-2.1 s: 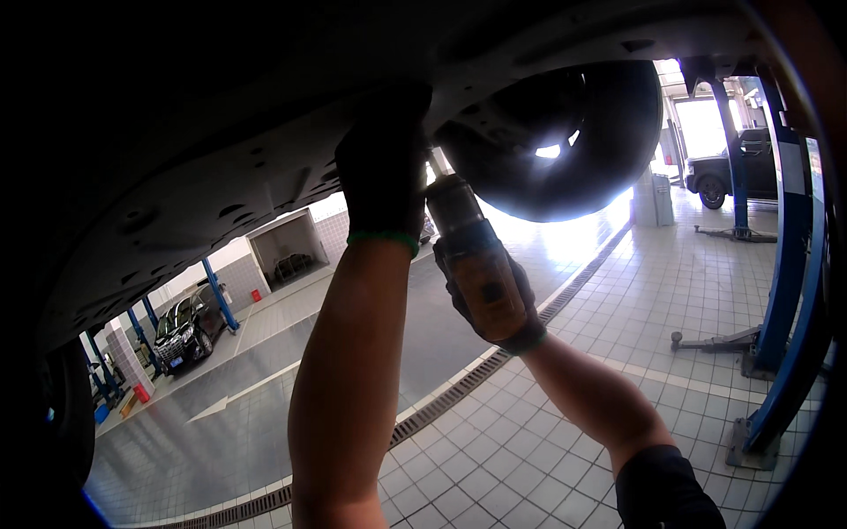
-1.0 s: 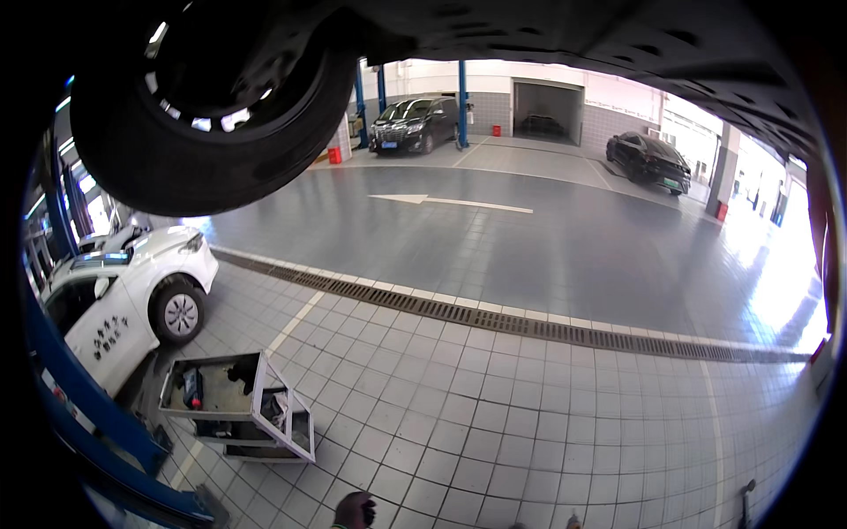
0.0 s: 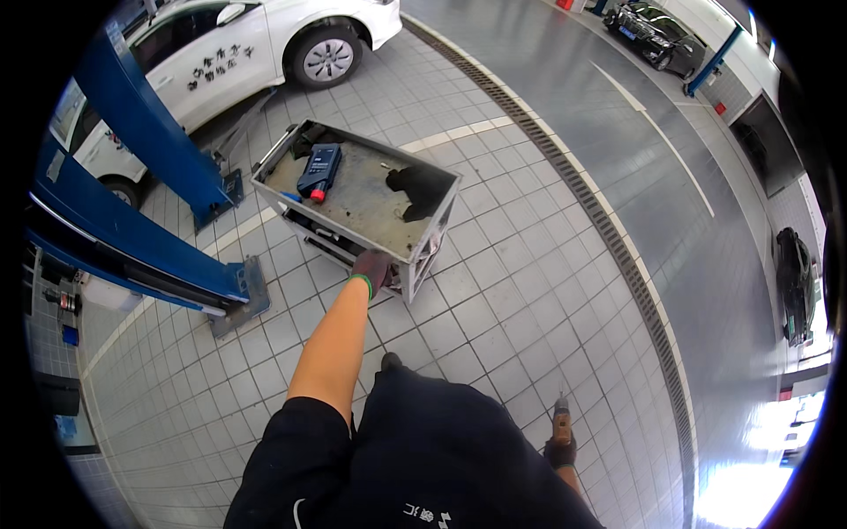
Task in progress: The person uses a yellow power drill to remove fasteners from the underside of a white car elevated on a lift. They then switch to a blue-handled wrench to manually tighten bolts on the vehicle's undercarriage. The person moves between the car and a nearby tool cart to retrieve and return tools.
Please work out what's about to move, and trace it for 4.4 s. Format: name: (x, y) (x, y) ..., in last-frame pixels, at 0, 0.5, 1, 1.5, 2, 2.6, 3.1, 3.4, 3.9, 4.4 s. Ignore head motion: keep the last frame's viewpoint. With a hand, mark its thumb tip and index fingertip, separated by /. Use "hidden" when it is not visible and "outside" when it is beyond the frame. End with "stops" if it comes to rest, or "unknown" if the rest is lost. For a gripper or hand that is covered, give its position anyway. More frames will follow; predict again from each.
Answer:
yellow power drill: (561, 425) (539, 353) (443, 232) (382, 205) (385, 193) (420, 195) stops
blue-handled forked pry tool: (290, 196) (290, 196) (290, 196) hidden hidden (419, 263) (543, 454) (625, 456) (760, 424) hidden
left hand: (389, 260)/(387, 265) (400, 232)/(403, 230) (322, 229)/(313, 224) (309, 219)/(289, 202) (345, 189)/(340, 179) (422, 255)/(435, 245) (550, 441)/(565, 435) (647, 423)/(646, 420) (768, 402)/(768, 405) unknown
right hand: (549, 441)/(558, 431) (525, 371)/(532, 361) (445, 229)/(442, 217) (385, 194)/(390, 201) (370, 202)/(379, 189) (447, 375)/(468, 371) (515, 463)/(527, 457) (604, 468)/(612, 463) (738, 440)/(750, 430) unknown

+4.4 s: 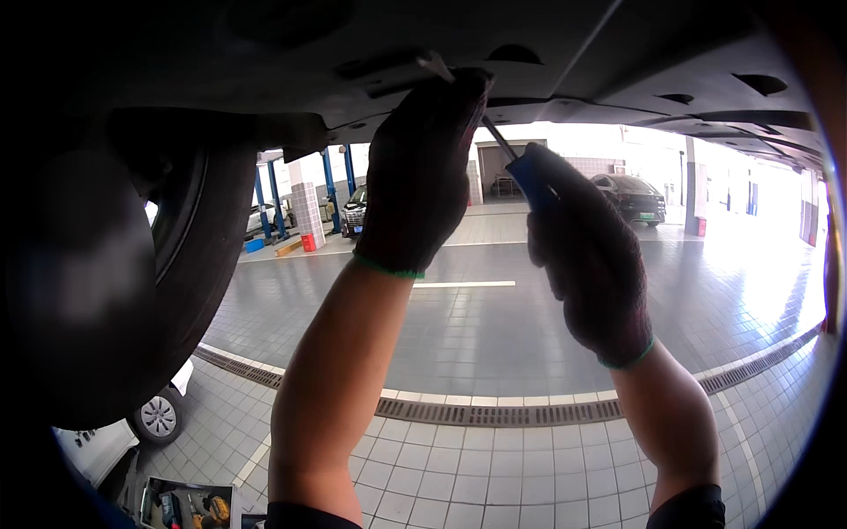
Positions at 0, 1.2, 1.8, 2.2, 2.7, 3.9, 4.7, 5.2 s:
blue-handled forked pry tool: (510, 152) (350, 145) (316, 146) (315, 138) (343, 135) (334, 142) (338, 146) (349, 141)
left hand: (461, 125)/(492, 80) (359, 103)/(382, 89) (305, 121)/(353, 83) (358, 103)/(331, 93) (349, 120)/(348, 95) (319, 128)/(319, 101) (349, 121)/(338, 99) (328, 129)/(329, 98)
right hand: (541, 231)/(536, 162) (352, 192)/(339, 158) (341, 187)/(322, 150) (338, 167)/(323, 135) (362, 163)/(352, 130) (347, 166)/(332, 142) (358, 174)/(337, 151) (369, 161)/(355, 138)

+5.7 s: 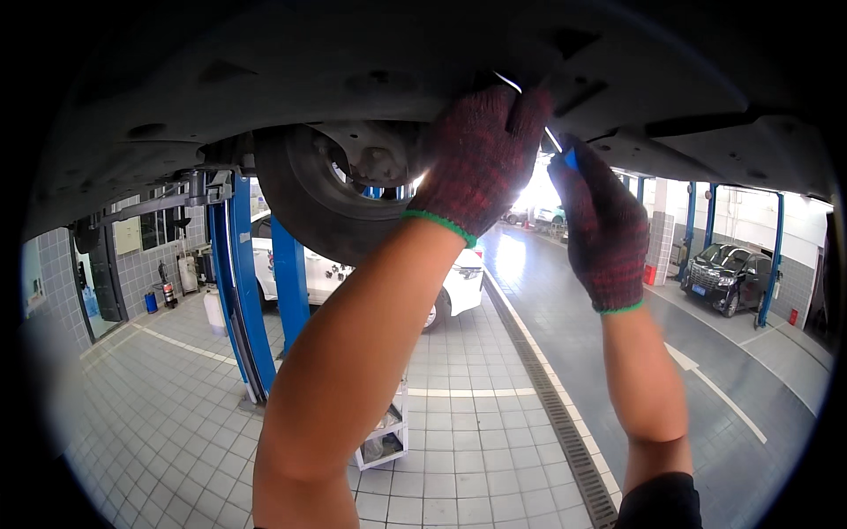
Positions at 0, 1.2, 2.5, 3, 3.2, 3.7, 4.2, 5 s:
blue-handled forked pry tool: (557, 145) (516, 167) (532, 156) (543, 156) (558, 153) (568, 151) (564, 157) (592, 184)
left hand: (530, 128)/(528, 110) (495, 144)/(499, 122) (519, 137)/(503, 125) (537, 130)/(520, 126) (553, 133)/(529, 127) (560, 113)/(533, 126) (532, 142)/(549, 118) (586, 157)/(576, 143)
right hand: (563, 175)/(569, 144) (512, 197)/(507, 168) (537, 179)/(533, 159) (543, 176)/(547, 151) (560, 177)/(568, 150) (571, 175)/(580, 149) (564, 181)/(577, 158) (607, 258)/(611, 200)

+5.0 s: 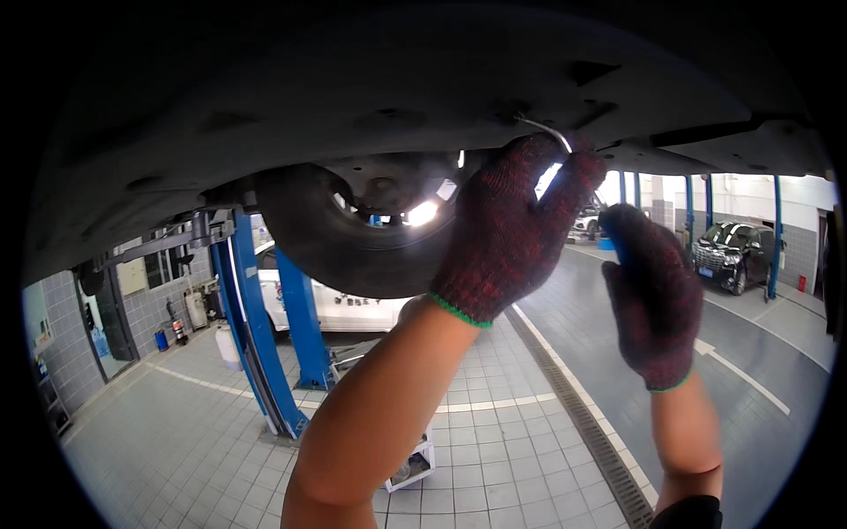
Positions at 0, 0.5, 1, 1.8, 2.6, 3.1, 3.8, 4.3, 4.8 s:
blue-handled forked pry tool: (597, 201) (602, 180) (610, 181) (610, 168) (599, 192) (588, 183) (579, 177) (575, 178) (572, 176)
left hand: (590, 175)/(577, 159) (587, 170)/(587, 133) (577, 152)/(584, 136) (585, 135)/(593, 121) (594, 156)/(583, 143) (592, 154)/(575, 141) (578, 150)/(556, 155) (580, 155)/(552, 160) (580, 147)/(553, 158)
right hand: (617, 270)/(617, 216) (616, 245)/(606, 193) (637, 270)/(637, 208) (646, 249)/(634, 228) (616, 241)/(615, 197) (618, 218)/(597, 182) (595, 214)/(586, 176) (585, 236)/(583, 183) (580, 239)/(583, 187)

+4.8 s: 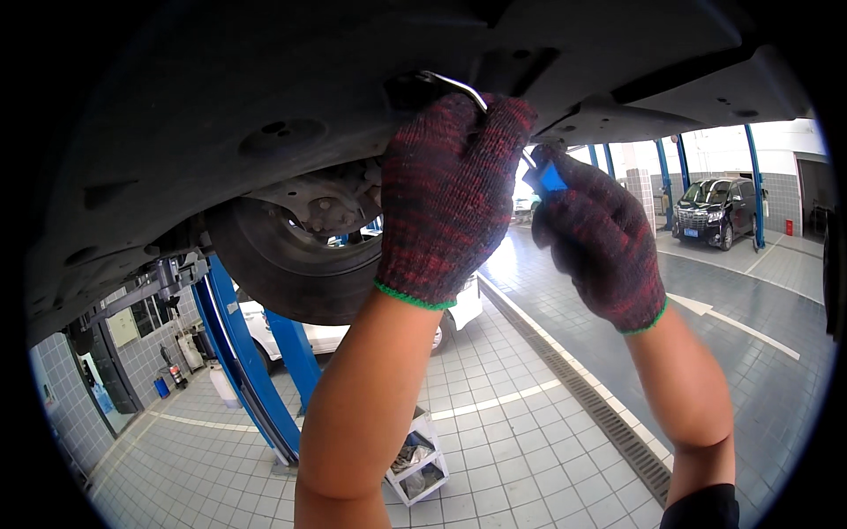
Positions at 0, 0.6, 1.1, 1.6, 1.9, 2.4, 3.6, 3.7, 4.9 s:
blue-handled forked pry tool: (529, 160) (552, 140) (545, 158) (546, 155) (546, 146) (524, 168) (530, 148) (536, 144) (526, 138)
left hand: (531, 120)/(502, 141) (505, 138)/(523, 97) (542, 124)/(526, 122) (535, 124)/(521, 119) (517, 131)/(525, 103) (516, 131)/(509, 122) (507, 111)/(517, 94) (503, 109)/(522, 92) (504, 88)/(528, 94)
right hand: (554, 234)/(546, 170) (611, 213)/(578, 156) (587, 256)/(562, 178) (589, 248)/(567, 173) (595, 229)/(567, 170) (552, 243)/(538, 182) (582, 191)/(554, 161) (580, 185)/(553, 164) (582, 210)/(554, 154)

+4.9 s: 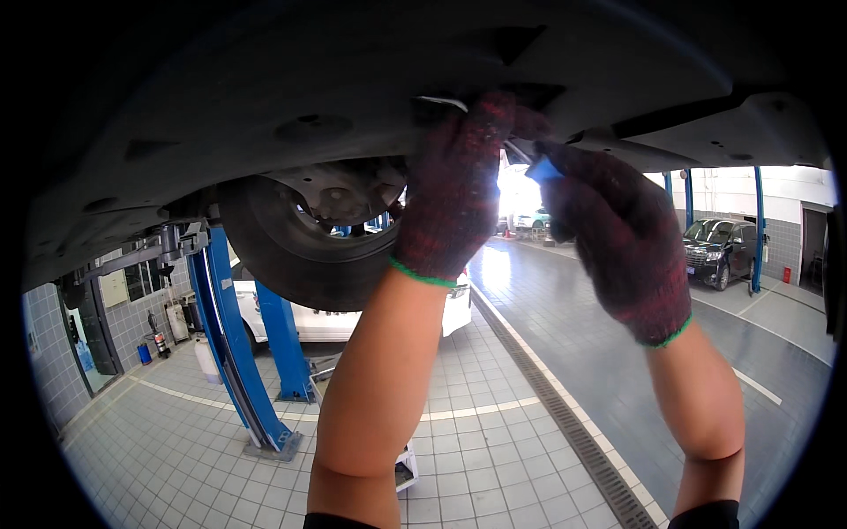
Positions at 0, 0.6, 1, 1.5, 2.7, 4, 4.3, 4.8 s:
blue-handled forked pry tool: (527, 159) (507, 199) (491, 189) (511, 172) (505, 185) (523, 169) (521, 166) (516, 177)
left hand: (513, 114)/(534, 120) (515, 165)/(500, 149) (476, 169)/(494, 140) (477, 171)/(500, 136) (478, 167)/(498, 149) (485, 155)/(519, 134) (488, 166)/(510, 138) (487, 168)/(502, 150)
right hand: (569, 227)/(550, 175) (521, 230)/(501, 230) (504, 211)/(489, 220) (519, 203)/(508, 183) (514, 213)/(497, 209) (535, 206)/(533, 181) (532, 201)/(530, 170) (533, 211)/(518, 186)

